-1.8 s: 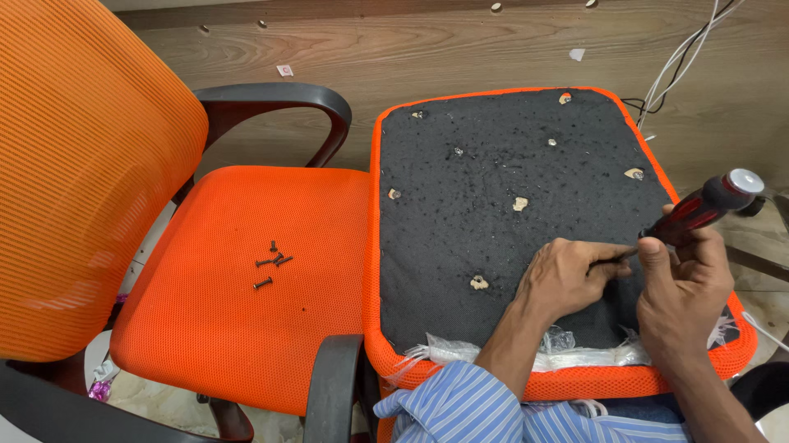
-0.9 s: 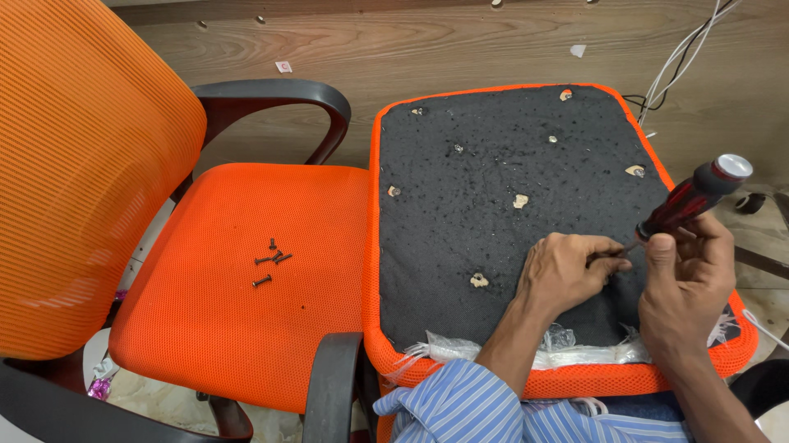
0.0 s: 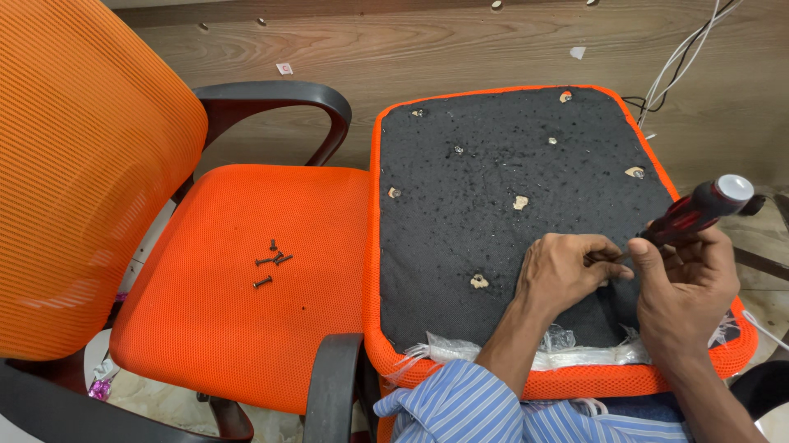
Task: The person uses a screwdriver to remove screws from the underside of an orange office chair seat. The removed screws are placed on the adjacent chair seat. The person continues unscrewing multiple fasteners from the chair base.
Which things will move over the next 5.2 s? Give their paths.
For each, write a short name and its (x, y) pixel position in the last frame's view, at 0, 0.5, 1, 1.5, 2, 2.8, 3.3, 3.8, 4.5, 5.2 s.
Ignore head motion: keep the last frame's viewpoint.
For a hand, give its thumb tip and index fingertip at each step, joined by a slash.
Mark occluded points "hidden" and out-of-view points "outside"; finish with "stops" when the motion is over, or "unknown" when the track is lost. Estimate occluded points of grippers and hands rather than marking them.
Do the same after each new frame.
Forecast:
red and black screwdriver: (685, 219) (678, 208) (676, 206) (690, 207) (686, 210) (684, 207) (690, 206) (682, 209) (668, 206) (685, 207)
right hand: (637, 237)/(669, 223) (637, 245)/(678, 219) (659, 232)/(672, 209) (668, 239)/(690, 214) (654, 237)/(676, 215) (663, 237)/(669, 211) (668, 238)/(678, 209) (651, 242)/(664, 209) (662, 237)/(662, 208) (668, 234)/(666, 211)

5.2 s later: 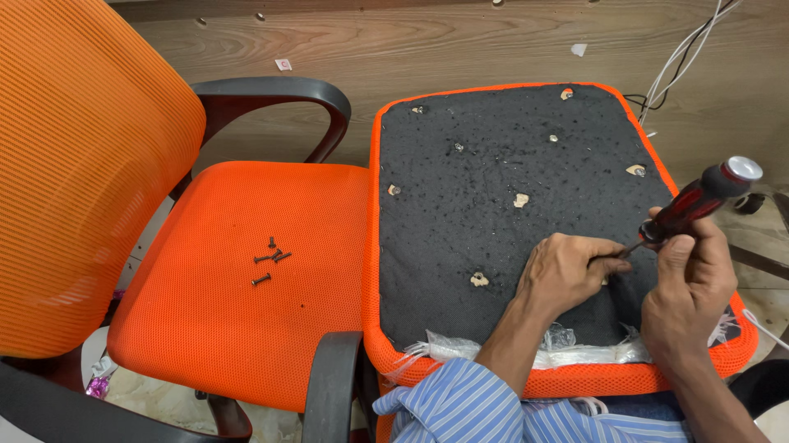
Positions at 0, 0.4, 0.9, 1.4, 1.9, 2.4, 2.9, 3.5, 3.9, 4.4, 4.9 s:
red and black screwdriver: (688, 206) (702, 221) (680, 212) (698, 218) (689, 213) (694, 211) (692, 219) (681, 210) (685, 217) (685, 213) (678, 212)
right hand: (670, 233)/(669, 209) (646, 233)/(677, 218) (656, 242)/(671, 218) (650, 233)/(675, 219) (654, 238)/(682, 213) (653, 230)/(691, 211) (641, 231)/(678, 215) (644, 238)/(685, 211) (629, 239)/(668, 223) (638, 236)/(676, 214) (655, 235)/(672, 216)

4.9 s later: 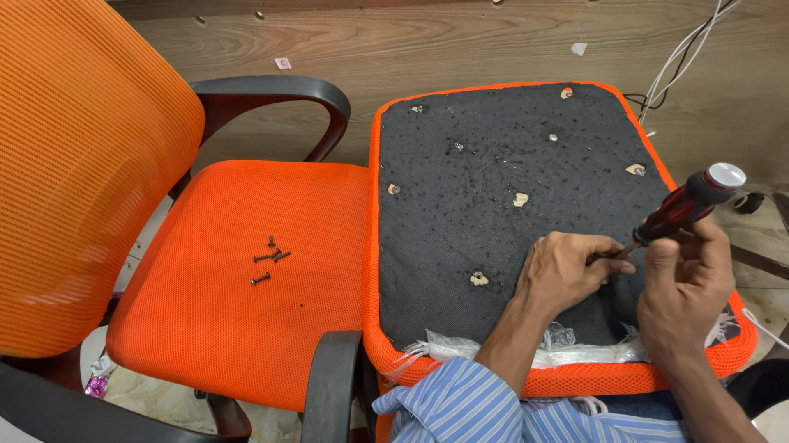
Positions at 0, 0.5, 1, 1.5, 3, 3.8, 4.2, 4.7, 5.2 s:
red and black screwdriver: (678, 210) (679, 207) (688, 205) (694, 208) (686, 207) (685, 206) (681, 212) stops
left hand: (631, 270)/(620, 254) (628, 264)/(628, 251) (625, 269)/(626, 257) (624, 267)/(626, 251) (629, 267)/(621, 247) (629, 268)/(619, 248) (611, 268)/(623, 252) (632, 271)/(615, 255) (634, 272)/(616, 254)
right hand: (655, 234)/(673, 215) (666, 232)/(670, 213) (669, 237)/(686, 206) (661, 242)/(684, 210) (662, 237)/(693, 207) (651, 231)/(677, 211) (645, 243)/(678, 216) (652, 233)/(693, 207) (639, 233)/(678, 215)

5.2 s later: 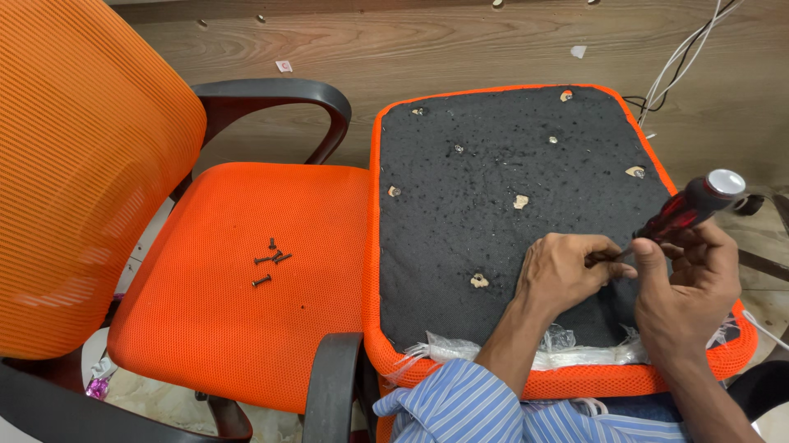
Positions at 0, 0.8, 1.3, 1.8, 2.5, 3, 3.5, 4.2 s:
red and black screwdriver: (678, 215) (684, 210) (677, 213) (697, 220) (682, 217) stops
left hand: (634, 274)/(616, 256) (619, 268)/(627, 253) (627, 270)/(617, 252) (629, 274)/(618, 257) (628, 271)/(618, 252) (634, 276)/(616, 254) (633, 273)/(619, 261) (624, 270)/(616, 252)
right hand: (639, 235)/(677, 217) (657, 240)/(682, 214) (645, 242)/(686, 214) (644, 235)/(682, 220) (643, 238)/(688, 212) (641, 238)/(669, 224) (631, 234)/(672, 215) (643, 239)/(682, 217)

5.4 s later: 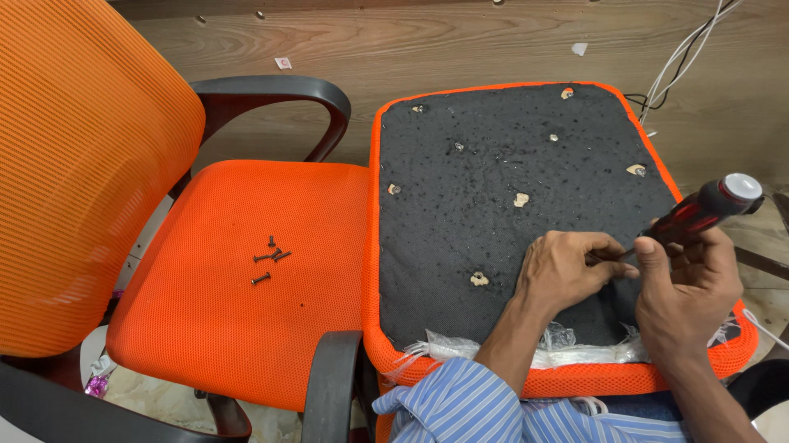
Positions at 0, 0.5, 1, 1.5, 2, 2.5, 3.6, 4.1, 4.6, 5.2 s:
red and black screwdriver: (689, 217) (680, 217) (694, 218) (697, 213) (692, 212) (697, 210) (692, 211) (707, 211) (698, 209) (691, 208)
right hand: (643, 235)/(672, 222) (637, 237)/(666, 220) (646, 233)/(669, 226) (652, 235)/(681, 219) (672, 237)/(685, 212) (672, 240)/(693, 213) (675, 240)/(699, 216) (675, 237)/(702, 211) stops

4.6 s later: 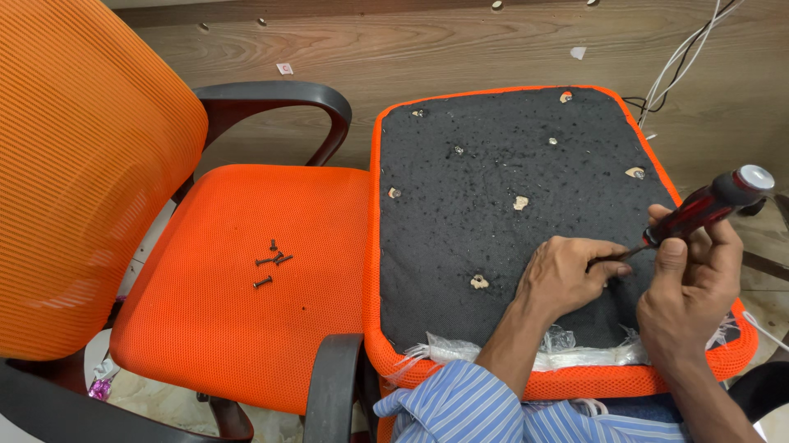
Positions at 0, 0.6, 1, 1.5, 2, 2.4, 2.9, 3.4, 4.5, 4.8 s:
red and black screwdriver: (695, 212) (689, 211) (680, 216) (690, 220) (700, 231) (697, 214) (689, 213) (685, 214) (678, 211) (712, 229)
right hand: (671, 238)/(698, 209) (671, 239)/(697, 211) (653, 245)/(699, 219) (645, 240)/(690, 222) (640, 244)/(683, 230) (670, 245)/(695, 220) (664, 241)/(693, 216) (662, 242)/(691, 217) (660, 240)/(685, 223) (647, 238)/(680, 217)

